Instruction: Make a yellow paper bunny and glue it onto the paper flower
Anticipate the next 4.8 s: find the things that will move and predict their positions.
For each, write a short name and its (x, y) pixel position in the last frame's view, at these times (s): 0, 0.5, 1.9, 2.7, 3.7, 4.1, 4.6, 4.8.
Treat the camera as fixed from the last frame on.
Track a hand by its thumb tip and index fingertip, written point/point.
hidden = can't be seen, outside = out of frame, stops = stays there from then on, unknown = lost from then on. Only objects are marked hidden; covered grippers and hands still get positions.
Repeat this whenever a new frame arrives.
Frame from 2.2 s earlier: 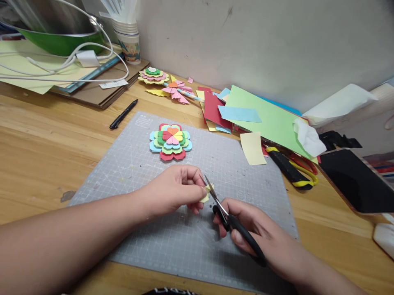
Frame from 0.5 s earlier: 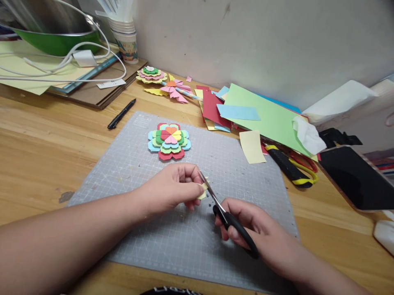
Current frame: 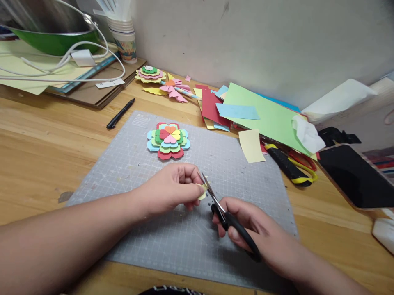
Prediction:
black-handled scissors: (224, 215) (224, 215) (248, 169) (242, 172) stops
small yellow paper bunny: (203, 192) (203, 192) (211, 194) (212, 190) (220, 199) (222, 228) (221, 208) (217, 203)
left hand: (210, 193)/(197, 191) (210, 193)/(198, 190) (217, 195)/(204, 195) (220, 201)/(207, 190) (221, 205)/(210, 206) (211, 215)/(220, 218) (218, 212)/(214, 210) (217, 201)/(209, 204)
right hand: (219, 228)/(225, 230) (219, 230)/(224, 231) (249, 179)/(253, 171) (212, 197)/(217, 205) (218, 207)/(220, 206) (236, 230)/(224, 234) (218, 211)/(222, 214) (211, 206)/(215, 209)

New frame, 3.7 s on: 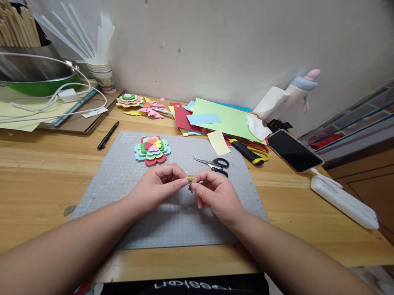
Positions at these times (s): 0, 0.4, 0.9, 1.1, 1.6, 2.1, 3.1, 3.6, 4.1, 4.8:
small yellow paper bunny: (191, 179) (191, 194) (193, 186) (191, 184) (191, 182) (210, 162) (208, 160) (193, 179) (57, 255) (192, 177)
layered multicolour paper flower: (152, 149) (152, 149) (152, 149) (152, 149) (152, 149) (152, 149) (152, 149) (152, 149) (152, 149) (179, 186)
left hand: (190, 182)/(185, 186) (185, 190)/(189, 188) (190, 188)/(188, 187) (190, 182)/(186, 186) (184, 171)/(179, 176) (182, 206)/(171, 172) (170, 154)/(173, 137) unknown
right hand: (190, 185)/(193, 185) (201, 194)/(189, 194) (191, 188)/(195, 190) (187, 186)/(192, 190) (193, 178)/(197, 183) (213, 161)/(215, 166) (212, 159)/(211, 162) (194, 181)/(193, 188) (47, 247)/(80, 245) (193, 170)/(196, 178)

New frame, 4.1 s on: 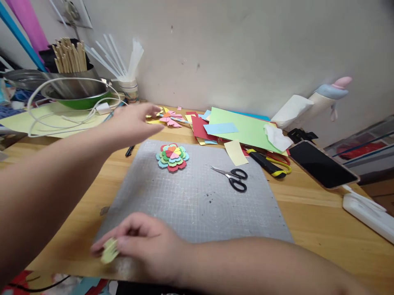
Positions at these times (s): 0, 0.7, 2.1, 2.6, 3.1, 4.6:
small yellow paper bunny: (110, 250) (213, 187) (220, 179) (240, 180) (238, 176) (235, 177)
layered multicolour paper flower: (172, 157) (199, 194) (199, 197) stops
white hot glue gun: hidden hidden hidden (152, 178) (157, 217) (161, 209)
right hand: (106, 243)/(123, 243) (215, 180)/(217, 188) (221, 178)/(224, 185) (237, 181)/(237, 186) (235, 177)/(237, 181) (233, 177)/(235, 181)

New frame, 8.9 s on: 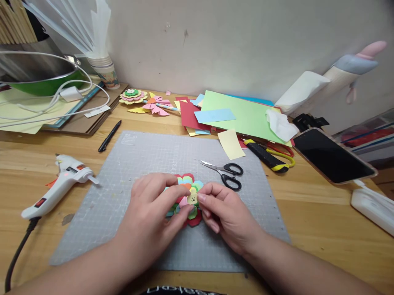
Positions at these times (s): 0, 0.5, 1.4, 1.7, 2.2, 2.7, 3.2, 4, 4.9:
left hand: (185, 201)/(189, 194) (183, 200)/(187, 195) (183, 197)/(181, 193) (183, 198)/(181, 193) (182, 197)/(181, 193) (176, 189)/(175, 186) (182, 199)/(181, 194) (180, 196)/(181, 194) (181, 195)/(182, 195)
right hand: (196, 193)/(202, 201) (193, 192)/(197, 201) (205, 186)/(203, 185) (204, 190)/(199, 187) (196, 206)/(184, 195) (193, 211)/(185, 198) (197, 198)/(190, 193) (195, 199)/(190, 193) (194, 201)/(184, 199)

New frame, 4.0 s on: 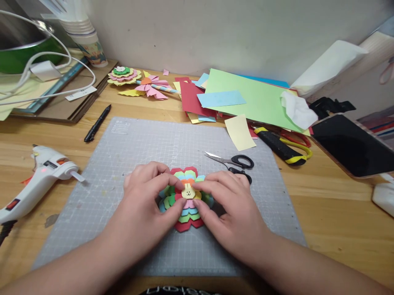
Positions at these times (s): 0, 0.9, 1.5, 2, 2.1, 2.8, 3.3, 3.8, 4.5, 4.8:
small yellow paper bunny: (188, 192) (188, 192) (187, 191) (187, 191) (187, 191) (187, 193) (186, 192) (186, 202) (186, 198) (185, 197)
left hand: (181, 194)/(182, 192) (181, 193)/(183, 193) (181, 193)/(182, 192) (181, 194)/(183, 192) (182, 194)/(182, 193) (174, 190)/(179, 187) (167, 182)/(173, 177) (163, 178)/(168, 174) stops
right hand: (198, 199)/(192, 191) (198, 202)/(186, 199) (197, 204)/(186, 194) (198, 203)/(187, 195) (199, 204)/(188, 196) (195, 200)/(183, 201) (193, 198)/(184, 202) (223, 218)/(202, 208) (213, 218)/(191, 213) (208, 212)/(196, 212)

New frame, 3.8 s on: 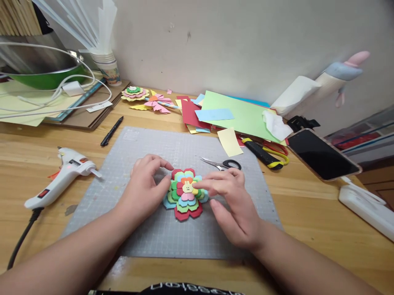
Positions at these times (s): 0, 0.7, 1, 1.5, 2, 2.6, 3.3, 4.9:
small yellow paper bunny: (188, 187) (187, 187) (186, 188) (186, 187) (188, 187) (187, 188) (213, 168) (223, 163)
layered multicolour paper flower: (185, 193) (185, 193) (185, 193) (185, 193) (185, 193) (188, 191) (208, 173) (215, 168)
left hand: (168, 174)/(172, 171) (170, 175)/(173, 174) (169, 175)/(172, 173) (169, 176)/(172, 174) (176, 179)/(175, 176) (183, 212)/(174, 170) (185, 292)/(204, 245) unknown
right hand: (214, 199)/(199, 189) (207, 202)/(191, 199) (203, 200)/(194, 199) (205, 197)/(202, 196) (217, 177)/(216, 174) (205, 185)/(210, 170) (217, 167)/(220, 159) (224, 164)/(226, 157)

